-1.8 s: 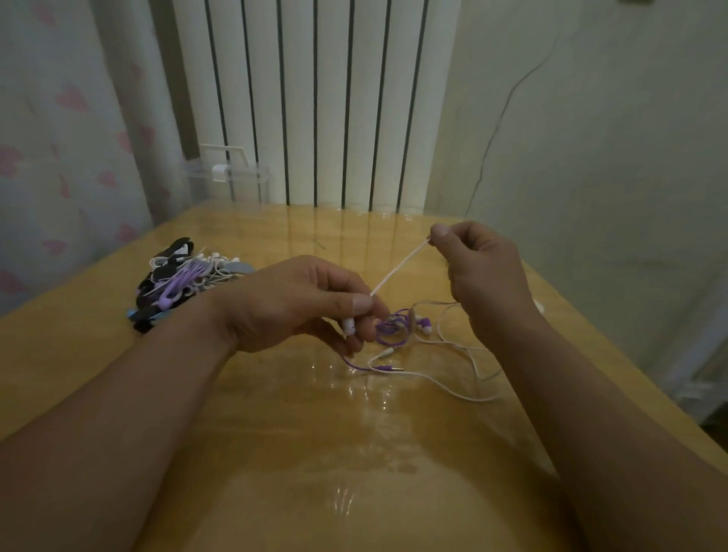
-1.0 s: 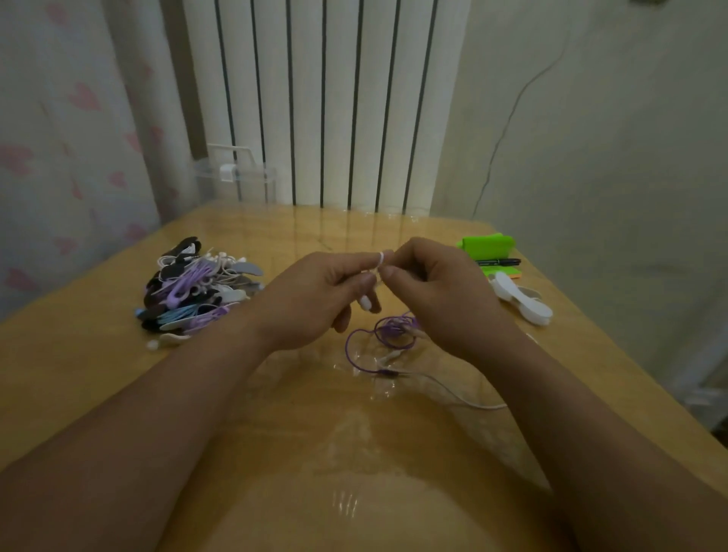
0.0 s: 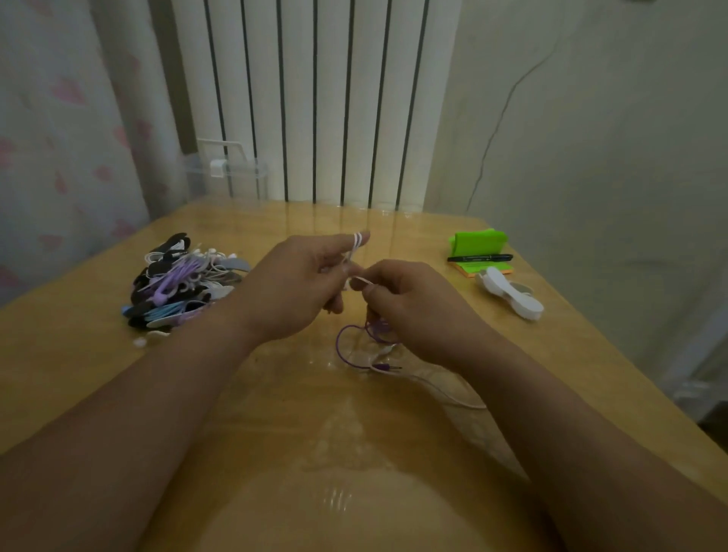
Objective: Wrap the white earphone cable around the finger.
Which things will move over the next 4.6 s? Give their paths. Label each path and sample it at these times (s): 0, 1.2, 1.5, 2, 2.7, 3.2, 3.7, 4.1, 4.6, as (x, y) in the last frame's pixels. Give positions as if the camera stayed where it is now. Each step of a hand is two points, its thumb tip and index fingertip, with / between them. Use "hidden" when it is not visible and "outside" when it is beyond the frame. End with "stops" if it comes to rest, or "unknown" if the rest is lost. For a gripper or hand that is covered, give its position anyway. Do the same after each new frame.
white earphones: (354, 248) (357, 248) (378, 292) (329, 220) (389, 285) (360, 248) (376, 250) (359, 239) (379, 245)
left hand: (343, 264)/(362, 226) (348, 261)/(363, 231) (366, 305)/(392, 308) (324, 223)/(340, 204) (374, 298)/(408, 293) (352, 263)/(373, 250) (367, 264)/(399, 270) (349, 256)/(366, 237) (371, 260)/(400, 259)
right hand: (372, 284)/(355, 289) (365, 279)/(363, 290) (401, 268)/(391, 259) (345, 297)/(332, 307) (414, 244)/(403, 240) (360, 281)/(355, 295) (392, 257)/(380, 264) (360, 282)/(350, 295) (397, 256)/(386, 260)

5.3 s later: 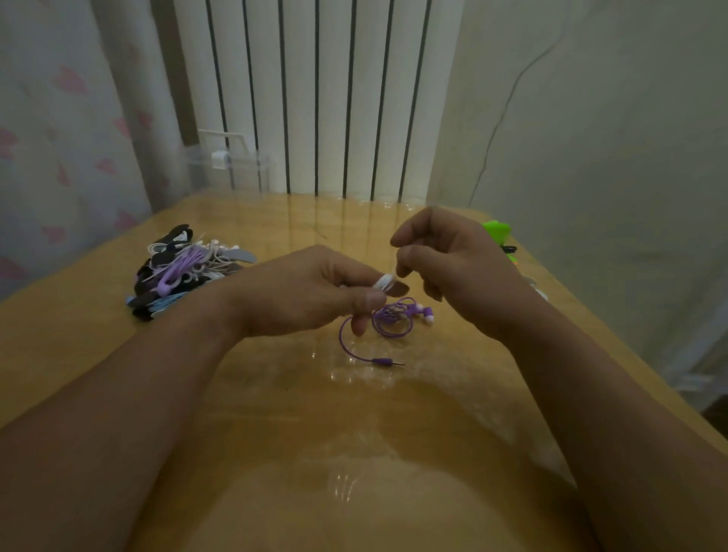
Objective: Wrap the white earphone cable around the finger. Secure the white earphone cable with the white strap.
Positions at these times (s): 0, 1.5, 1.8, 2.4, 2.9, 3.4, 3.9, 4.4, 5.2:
white earphones: (383, 283) (387, 243) (358, 230) (350, 217) (360, 232) (391, 245) (366, 238) (357, 251) (343, 270)
white strap: hidden (479, 274) (418, 242) (386, 257) (383, 258) (405, 260) (380, 257) (360, 247) (369, 257)
left hand: (378, 290)/(378, 317) (390, 252)/(407, 265) (358, 232)/(383, 235) (343, 215)/(346, 237) (353, 228)/(354, 258) (391, 244)/(382, 275) (379, 249)/(390, 257) (367, 243)/(384, 246) (360, 240)/(376, 255)
right hand: (405, 254)/(396, 246) (484, 271)/(495, 283) (405, 258)/(412, 240) (379, 240)/(365, 256) (375, 249)/(367, 272) (410, 235)/(392, 254) (401, 259)/(389, 210) (364, 254)/(363, 233) (372, 249)/(384, 260)

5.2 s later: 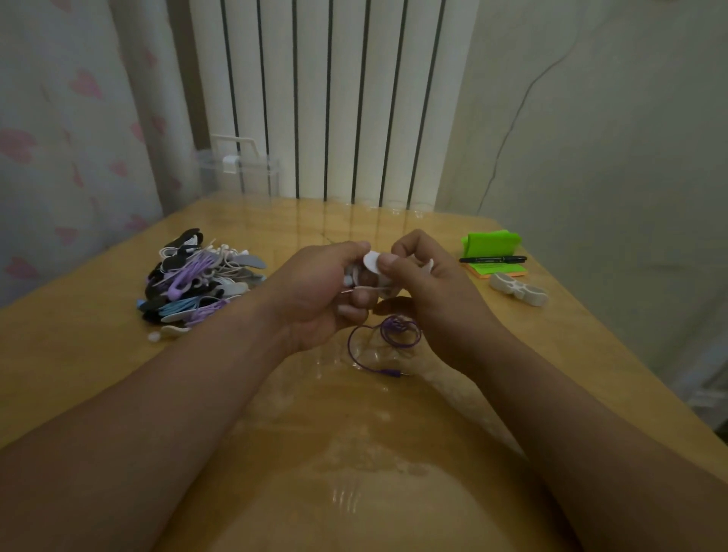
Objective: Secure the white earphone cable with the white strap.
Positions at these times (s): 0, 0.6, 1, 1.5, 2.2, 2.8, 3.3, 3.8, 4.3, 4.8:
white earphones: (354, 279) (377, 304) (369, 288) (384, 270) (387, 274) (365, 246) (375, 251) (385, 271) (385, 288) (380, 303)
white strap: (381, 267) (405, 271) (383, 264) (385, 267) (390, 266) (377, 241) (385, 245) (375, 254) (393, 279) (391, 282)
left hand: (371, 249)/(387, 265) (383, 255)/(393, 277) (366, 256)/(379, 261) (365, 237)/(394, 263) (374, 253)/(389, 254) (349, 238)/(360, 244) (354, 236)/(361, 231) (370, 245)/(379, 236) (375, 250)/(389, 249) (392, 273)/(386, 257)
right hand: (383, 259)/(395, 271) (384, 257)/(399, 269) (391, 256)/(380, 261) (385, 249)/(396, 262) (409, 245)/(403, 252) (392, 265)/(403, 253) (374, 277)/(384, 281) (404, 260)/(407, 257) (405, 273)/(401, 271) (401, 269)/(402, 277)

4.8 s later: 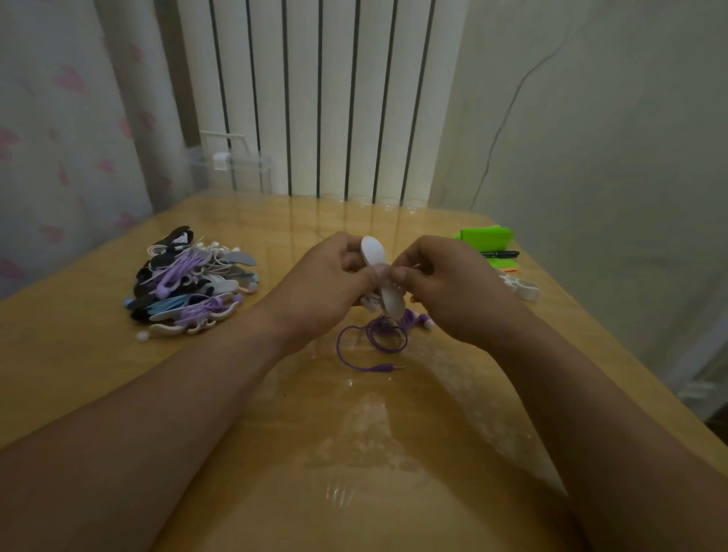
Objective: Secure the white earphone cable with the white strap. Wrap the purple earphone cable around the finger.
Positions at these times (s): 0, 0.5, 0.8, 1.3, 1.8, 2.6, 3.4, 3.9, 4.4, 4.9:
white earphones: (371, 298) (372, 289) (379, 294) (358, 285) (237, 212) (250, 303) stops
white strap: (382, 277) (387, 282) (391, 290) (369, 269) (209, 197) (248, 290) stops
purple earphones: (386, 335) (386, 335) (386, 335) (386, 335) (386, 335) (391, 326) (368, 338) (334, 323) (344, 336) (359, 289)
left hand: (383, 268)/(377, 252) (383, 280)/(384, 250) (386, 285)/(392, 251) (365, 256)/(366, 225) (245, 200)/(244, 216) (360, 310)/(354, 328) (406, 284)/(416, 291) (363, 272)/(365, 296) (356, 308)/(377, 311) (351, 267)/(352, 280)
right hand: (392, 265)/(394, 272) (396, 272)/(397, 283) (399, 279)/(401, 296) (395, 251)/(390, 260) (409, 258)/(401, 272) (385, 249)/(385, 267) (434, 227)/(419, 215) (408, 246)/(390, 256) (457, 217)/(467, 236) (389, 273)/(392, 298)

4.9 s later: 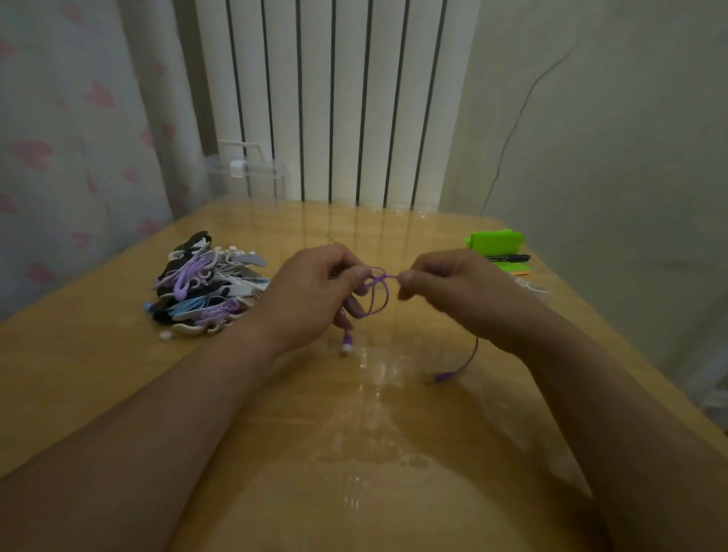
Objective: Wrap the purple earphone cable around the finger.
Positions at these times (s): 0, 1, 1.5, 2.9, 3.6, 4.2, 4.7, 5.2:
purple earphones: (371, 291) (411, 288) (367, 334) (391, 269) (400, 267) (408, 334) (391, 304) (378, 270)
left hand: (363, 270)/(363, 283) (407, 276)/(402, 256) (384, 270)/(396, 294) (359, 258)/(356, 285) (357, 265)/(357, 295) (383, 291)/(380, 319) (378, 313)/(387, 323) (377, 274)/(397, 248)
right hand: (399, 277)/(403, 300) (465, 216)/(478, 229) (426, 250)/(418, 226) (430, 262)/(428, 285) (456, 233)/(462, 276) (382, 264)/(367, 273) (394, 275)/(399, 285) (398, 266)/(385, 280)

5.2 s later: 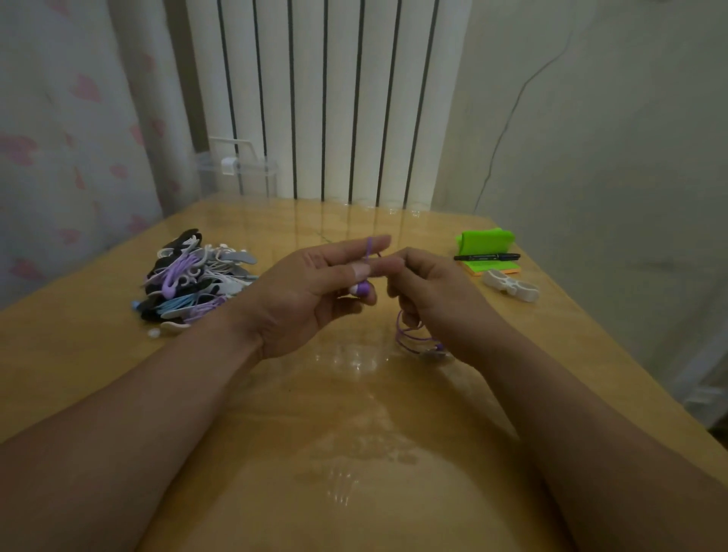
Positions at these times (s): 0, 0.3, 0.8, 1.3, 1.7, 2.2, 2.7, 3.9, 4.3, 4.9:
purple earphones: (369, 267) (358, 261) (386, 291) (358, 251) (363, 250) (381, 274) (368, 261) (372, 276) (389, 298) (362, 254)
left hand: (367, 272)/(387, 246) (350, 263)/(363, 229) (377, 304)/(404, 279) (359, 261)/(371, 230) (355, 270)/(371, 235) (371, 286)/(400, 269) (360, 280)/(375, 250) (358, 293)/(383, 282) (375, 308)/(413, 303) (353, 269)/(373, 246)
right hand: (389, 263)/(376, 277) (372, 286)/(354, 291) (407, 258)/(397, 253) (379, 279)/(359, 289) (369, 291)/(361, 297) (409, 254)/(396, 261) (380, 287)/(373, 296) (390, 270)/(384, 278) (404, 268)/(390, 264) (376, 286)/(368, 295)

